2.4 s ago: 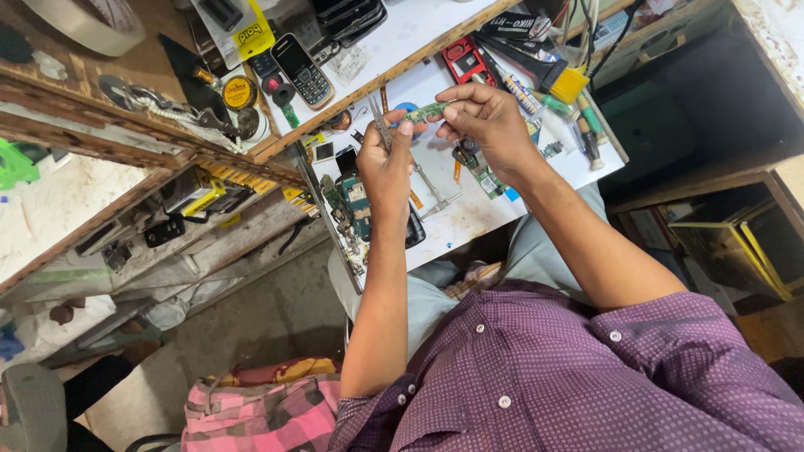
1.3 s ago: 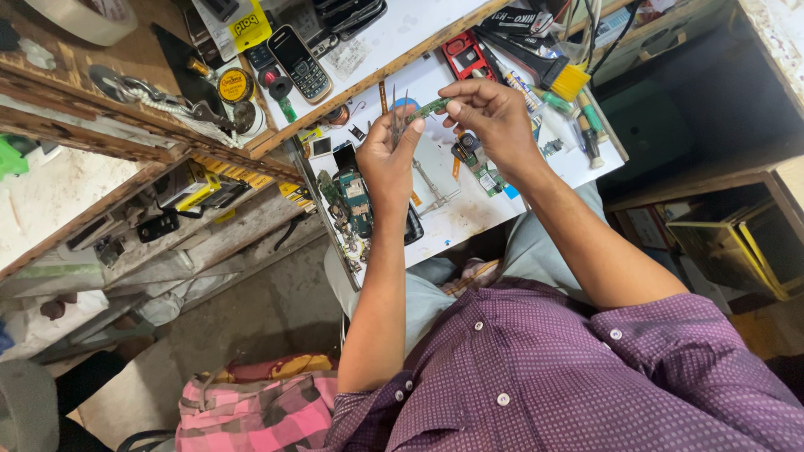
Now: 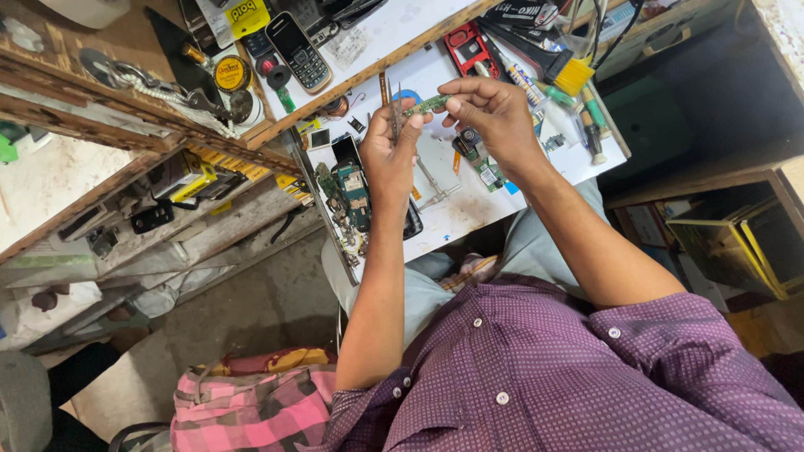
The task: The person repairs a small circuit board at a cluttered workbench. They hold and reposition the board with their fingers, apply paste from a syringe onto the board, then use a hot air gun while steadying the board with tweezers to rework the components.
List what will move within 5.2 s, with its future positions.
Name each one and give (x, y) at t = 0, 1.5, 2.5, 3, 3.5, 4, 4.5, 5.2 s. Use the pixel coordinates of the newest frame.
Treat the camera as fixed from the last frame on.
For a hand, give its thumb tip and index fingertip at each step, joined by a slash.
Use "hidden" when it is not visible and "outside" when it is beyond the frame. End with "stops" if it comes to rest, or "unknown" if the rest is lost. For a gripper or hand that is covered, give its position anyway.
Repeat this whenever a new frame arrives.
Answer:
narrow green circuit board: (427, 105) (429, 114) (434, 132) (447, 150) (468, 174) (467, 182) (462, 179) (498, 189)
metal tweezers: (396, 112) (397, 122) (400, 142) (417, 162) (437, 183) (433, 200) (452, 204) (546, 151)
left hand: (418, 116)/(411, 104) (419, 128)/(411, 115) (422, 146)/(413, 131) (438, 166)/(427, 150) (456, 192)/(444, 177) (456, 201)/(441, 185) (445, 215)/(443, 189) (498, 207)/(483, 194)
right hand: (450, 104)/(442, 91) (454, 115)/(445, 102) (456, 130)/(448, 118) (474, 144)/(465, 132) (493, 170)/(484, 157) (511, 192)/(504, 190) (462, 248)/(447, 222) (538, 187)/(556, 146)

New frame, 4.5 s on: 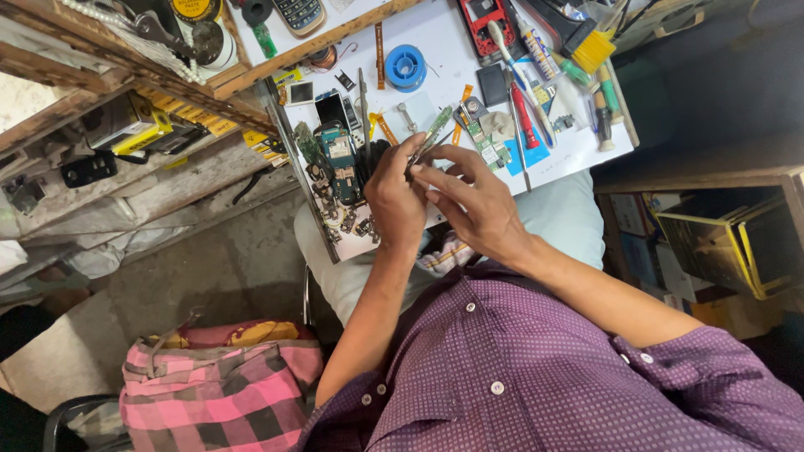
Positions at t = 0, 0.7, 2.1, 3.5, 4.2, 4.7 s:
narrow green circuit board: (436, 127) (470, 139) hidden hidden hidden hidden
metal tweezers: (425, 151) (518, 103) (559, 102) (517, 102) (446, 92) (439, 97)
small dark circuit board: hidden hidden hidden (366, 188) (409, 105) (411, 113)
left hand: (418, 163)/(417, 136) (468, 158)/(455, 143) (327, 177)/(324, 175) (363, 154)/(357, 150) (396, 109)/(394, 101) (402, 129)/(406, 114)
right hand: (431, 195)/(418, 167) (507, 139)/(528, 99) (561, 104)/(565, 103) (491, 121)/(497, 100) (423, 107)/(425, 99) (422, 113)/(420, 109)

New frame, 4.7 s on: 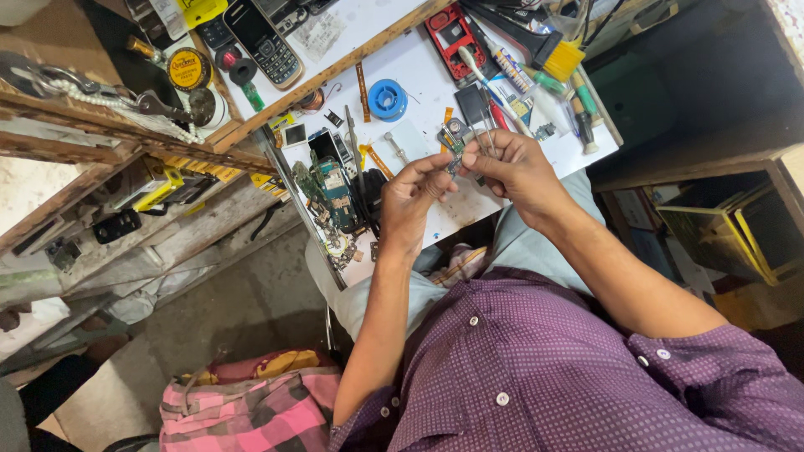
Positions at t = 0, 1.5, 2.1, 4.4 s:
metal tweezers: (487, 138) hidden hidden (532, 104)
small dark circuit board: (456, 158) (406, 185) (414, 187) (430, 160)
blue and white toothbrush: (494, 93) (494, 93) (514, 88) hidden
left hand: (449, 177)/(449, 159) (413, 203)/(398, 169) (417, 204)/(408, 171) (420, 179)/(433, 144)
right hand: (471, 158)/(467, 153) (537, 113)/(539, 98) (517, 101)/(514, 78) outside

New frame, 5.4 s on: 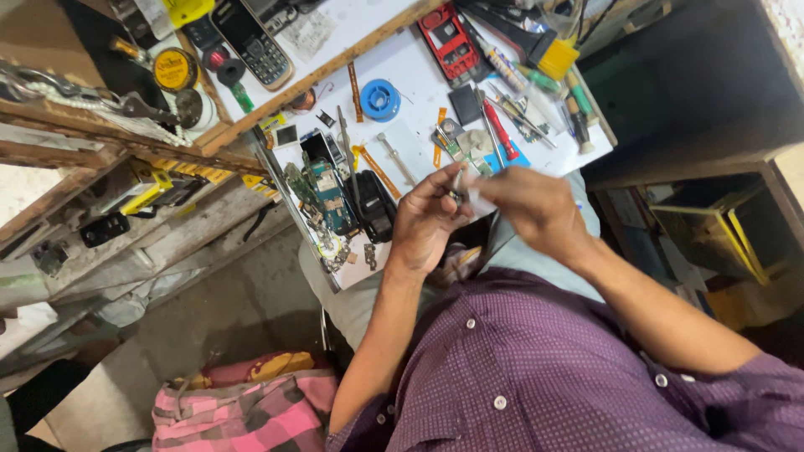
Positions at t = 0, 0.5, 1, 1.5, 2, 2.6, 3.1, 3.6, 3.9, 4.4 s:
small dark circuit board: (456, 191) (456, 186) (464, 193) (469, 201) (473, 200) (474, 205) (473, 203) (470, 197) (468, 195) (477, 205)
blue and white toothbrush: (509, 198) (538, 159) (534, 179) (528, 184) (530, 188) (531, 179) (532, 194) (529, 176) (529, 192) (533, 180)
left hand: (458, 208)/(461, 168) (457, 209)/(458, 165) (476, 212)/(460, 172) (480, 218)/(468, 179) (484, 220)/(474, 182) (484, 222)/(476, 183) (483, 223)/(473, 183) (485, 216)/(463, 175) (479, 214)/(464, 174) (487, 219)/(474, 181)
right hand: (499, 194)/(470, 171) (525, 159)/(508, 131) (519, 185)/(510, 166) (522, 193)/(493, 187) (521, 195)/(497, 194) (523, 192)/(498, 187) (519, 204)/(497, 200) (509, 176)/(498, 161) (513, 198)/(502, 195) (517, 201)/(503, 196)

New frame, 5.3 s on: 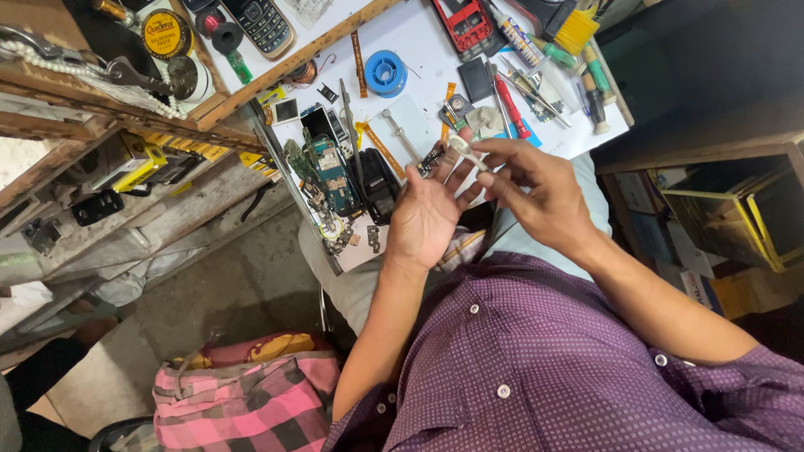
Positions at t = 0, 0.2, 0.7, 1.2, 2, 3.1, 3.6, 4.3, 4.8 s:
small dark circuit board: (432, 158) (430, 162) (431, 165) (435, 163) (448, 171) (437, 171) (442, 168) (442, 165) (456, 168)
blue and white toothbrush: (502, 180) (488, 198) (485, 200) (476, 209) (508, 172) (516, 191) (504, 192) (504, 183) (506, 180)
left hand: (407, 170)/(449, 138) (405, 168)/(461, 135) (409, 173)/(463, 138) (409, 179)/(450, 146) (429, 184)/(461, 152) (441, 196)/(427, 149) (457, 194)/(432, 154) (453, 185)/(424, 152) (458, 184)/(431, 153)
right hand: (484, 178)/(479, 146) (464, 198)/(456, 165) (461, 193)/(455, 165) (453, 208)/(447, 179) (469, 173)/(456, 151) (487, 187)/(478, 163) (481, 190)/(469, 173) (482, 184)/(472, 169) (485, 182)/(473, 168)

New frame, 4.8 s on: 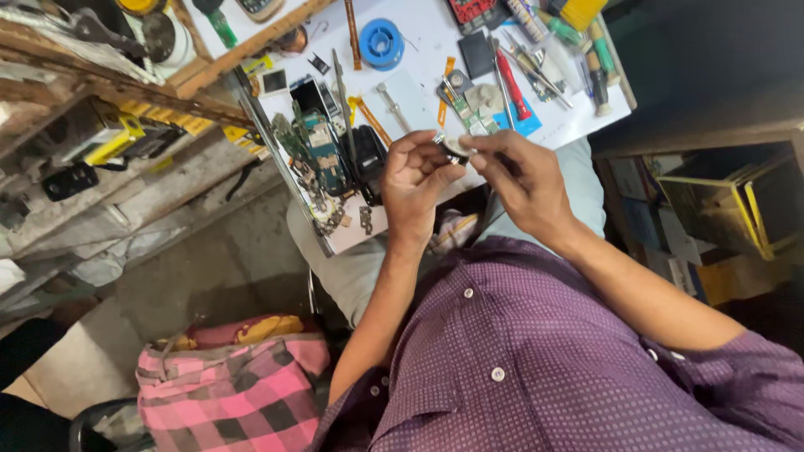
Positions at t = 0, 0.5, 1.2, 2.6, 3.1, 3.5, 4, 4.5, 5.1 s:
small dark circuit board: (450, 149) (409, 139) (422, 139) (438, 141) (456, 152) (455, 154) (419, 142) (428, 161) (452, 165)
blue and white toothbrush: (501, 163) (538, 159) (489, 172) (500, 159) (509, 146) (512, 143) (564, 60) (539, 39) (549, 50)
left hand: (452, 167)/(424, 133) (424, 158)/(390, 128) (432, 156)/(401, 128) (445, 163)/(426, 129) (457, 169)/(444, 135) (457, 171)/(446, 137) (424, 160)/(409, 143) (423, 179)/(415, 162) (444, 182)/(440, 167)
right hand: (479, 165)/(468, 150) (509, 157)/(499, 132) (468, 171)/(459, 144) (481, 166)/(458, 144) (497, 162)/(471, 144) (492, 161)/(466, 144) (562, 70)/(551, 42) (532, 50)/(517, 33) (469, 161)/(460, 145)

